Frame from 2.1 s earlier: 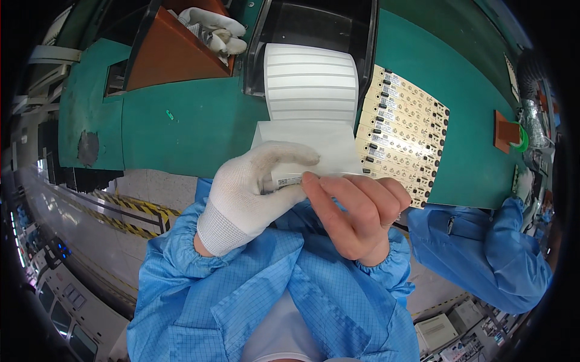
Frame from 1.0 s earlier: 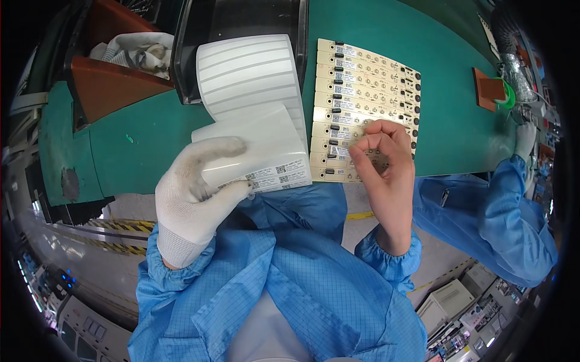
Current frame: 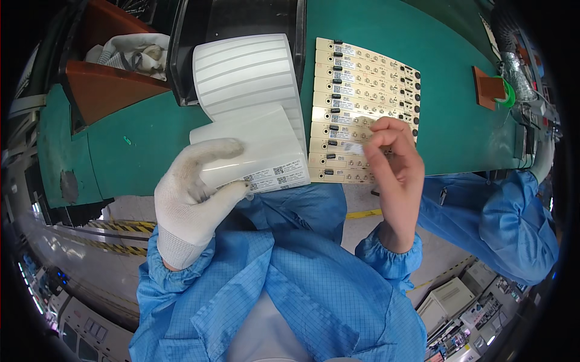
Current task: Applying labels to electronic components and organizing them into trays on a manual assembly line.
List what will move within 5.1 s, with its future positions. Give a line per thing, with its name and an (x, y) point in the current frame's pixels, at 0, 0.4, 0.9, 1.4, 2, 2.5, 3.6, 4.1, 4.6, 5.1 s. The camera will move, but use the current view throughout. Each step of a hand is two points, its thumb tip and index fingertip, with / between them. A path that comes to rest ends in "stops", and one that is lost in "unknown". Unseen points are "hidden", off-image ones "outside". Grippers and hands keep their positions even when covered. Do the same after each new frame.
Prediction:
white label roll with backing strip: (252, 109) (252, 107) (252, 107) (251, 107) (251, 106) (249, 106) (251, 107) (244, 100) (251, 115) (254, 126)
small white QR code label: (353, 148) (349, 141) (347, 147) (346, 150) (345, 153) (340, 150) (339, 151) (340, 143) stops
right hand: (365, 152)/(369, 144) (345, 151)/(360, 103) (345, 154)/(363, 110) (339, 162)/(357, 121) (361, 153)/(364, 152) (355, 150)/(360, 151) (351, 152)/(359, 148) (351, 168)/(356, 145) (336, 182)/(344, 152) (328, 183)/(331, 160)

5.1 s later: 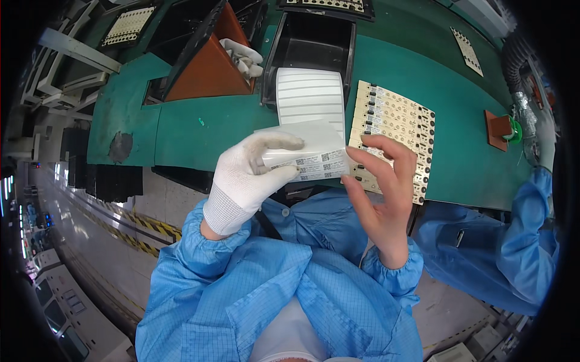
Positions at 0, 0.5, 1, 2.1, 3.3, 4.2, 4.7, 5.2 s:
white label roll with backing strip: (311, 124) (311, 122) (312, 124) (308, 131) (305, 119) (307, 134) (305, 135) (302, 133)
black carrier tray: outside outside outside outside (110, 129) (116, 123) stops
beige circuit board panel: outside outside outside hidden (108, 129) (115, 123) stops
small white QR code label: hidden hidden hidden hidden hidden hidden (320, 188) (350, 187)
left hand: (292, 169)/(294, 141) (158, 91)/(163, 67) (168, 34)/(160, 40) (157, 8)/(162, 8) (102, 168)/(95, 170) (289, 197)/(288, 169) (293, 194)/(294, 169) (289, 188)/(288, 160)
right hand: (355, 176)/(359, 152) (343, 187)/(341, 159) (343, 173)/(342, 148) (337, 174)/(335, 150) (342, 167)/(351, 138) (328, 200)/(334, 184) (334, 196)/(339, 186) (366, 194)/(369, 189)

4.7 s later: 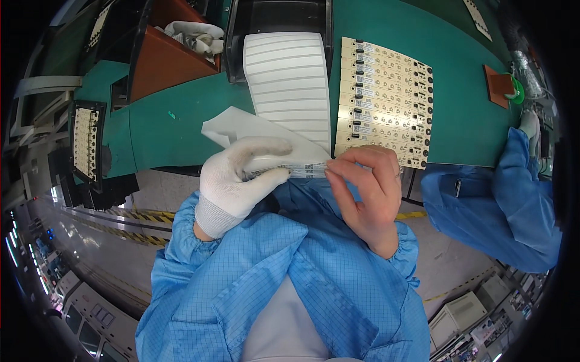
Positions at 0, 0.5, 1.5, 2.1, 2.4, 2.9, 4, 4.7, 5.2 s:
small white QR code label: (315, 169) (349, 165) (361, 145) stops
small white QR code label: hidden hidden hidden hidden hidden hidden (298, 168) (359, 159) (358, 156)
left hand: (286, 177)/(283, 147) (280, 171)/(275, 138) (276, 174)/(271, 141) (274, 174)/(269, 142) (273, 176)/(268, 141) (278, 174)/(272, 137) (291, 176)/(287, 146) (278, 178)/(271, 145) (280, 177)/(271, 145)
right hand: (332, 173)/(336, 165) (367, 168)/(370, 163) (376, 147)/(378, 146) (375, 146)/(378, 145) (373, 147)/(377, 145) (368, 166)/(381, 147) (314, 177)/(316, 167) (374, 163)/(379, 161) (372, 161)/(377, 158)

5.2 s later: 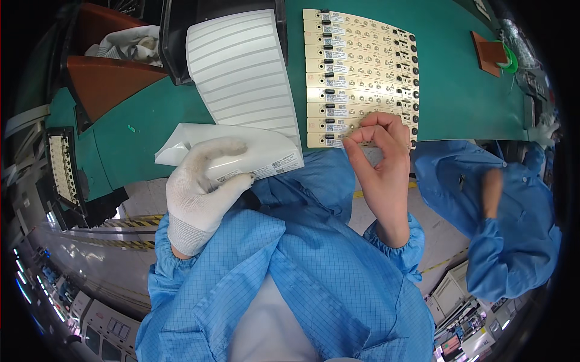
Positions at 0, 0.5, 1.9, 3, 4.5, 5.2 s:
white label roll with backing strip: (245, 98) (244, 98) (244, 95) (240, 138) stops
beige circuit board panel: (362, 79) (362, 79) (362, 81) (454, 58) stops
left hand: (248, 181)/(235, 146) (248, 180)/(236, 146) (242, 183)/(233, 148) (222, 246)/(207, 182) outside unknown
right hand: (353, 146)/(358, 142) (352, 145)/(357, 141) (328, 160)/(345, 121) outside outside unknown

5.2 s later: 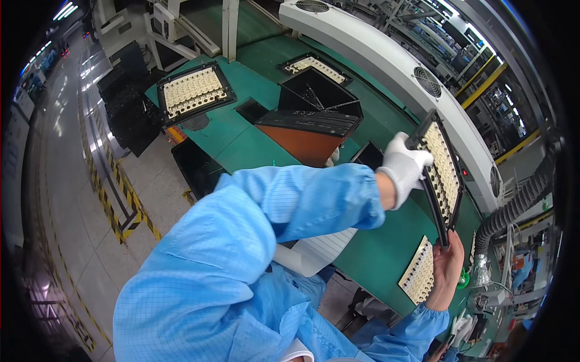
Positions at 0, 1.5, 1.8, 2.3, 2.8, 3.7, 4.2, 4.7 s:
black carrier tray: (194, 91) (194, 91) (194, 91) (194, 91) (192, 99) (195, 103) (187, 101) (193, 97)
black carrier tray with circuit panel: (440, 174) (319, 85) stops
thin black retaining bar: (196, 99) (196, 99) (196, 99) (196, 99) (193, 106) (375, 61) (376, 116) (370, 88)
left hand: (429, 156)/(419, 142) (296, 91)/(293, 94) (280, 88)/(281, 99) (158, 104)/(152, 110) (174, 115)/(170, 119) (164, 124)/(163, 125) (158, 120)/(159, 121) (177, 140)/(175, 121)
right hand: (453, 232)/(450, 230) (363, 117)/(361, 116) (362, 112)/(362, 119) (289, 96)/(292, 90) (207, 101)/(207, 100) (411, 47)/(424, 35) (399, 113)/(396, 113) (397, 94)/(393, 92)

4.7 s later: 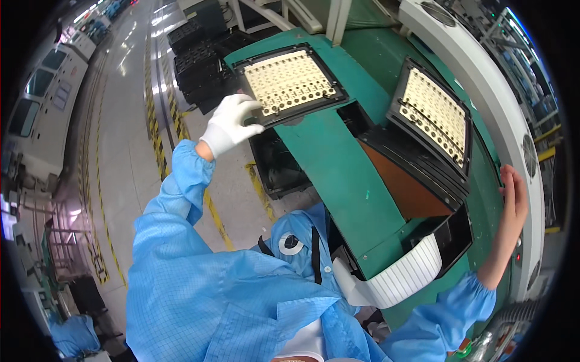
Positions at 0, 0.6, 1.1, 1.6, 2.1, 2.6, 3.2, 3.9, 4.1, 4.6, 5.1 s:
black carrier tray: (288, 83) (283, 80) (287, 83) (290, 84) (290, 85) (291, 87) (296, 93) (286, 85) (289, 86) (286, 87) (287, 100)
beige circuit board panel: (288, 81) (280, 79) (285, 81) (289, 83) (288, 84) (290, 84) (296, 90) (286, 82) (287, 83) (283, 84) (276, 70)
left hand: (258, 128)/(259, 105) (261, 134)/(259, 112) (243, 72)/(240, 67) (251, 70)/(249, 57) (251, 65)/(251, 57) (288, 50)/(286, 40) (307, 54)/(311, 48) (262, 51)/(258, 43) (237, 67)/(229, 62) (244, 68)/(239, 64) (245, 72)/(249, 77)
right hand: (510, 176)/(505, 167) (284, 129)/(282, 108) (332, 91)/(335, 94) (328, 98)/(337, 92) (337, 88)/(346, 87) (317, 84)/(328, 74) (291, 149)/(301, 144) (333, 91)/(331, 94) (330, 89)/(332, 91) (324, 87)/(324, 88) (313, 69)/(320, 65)

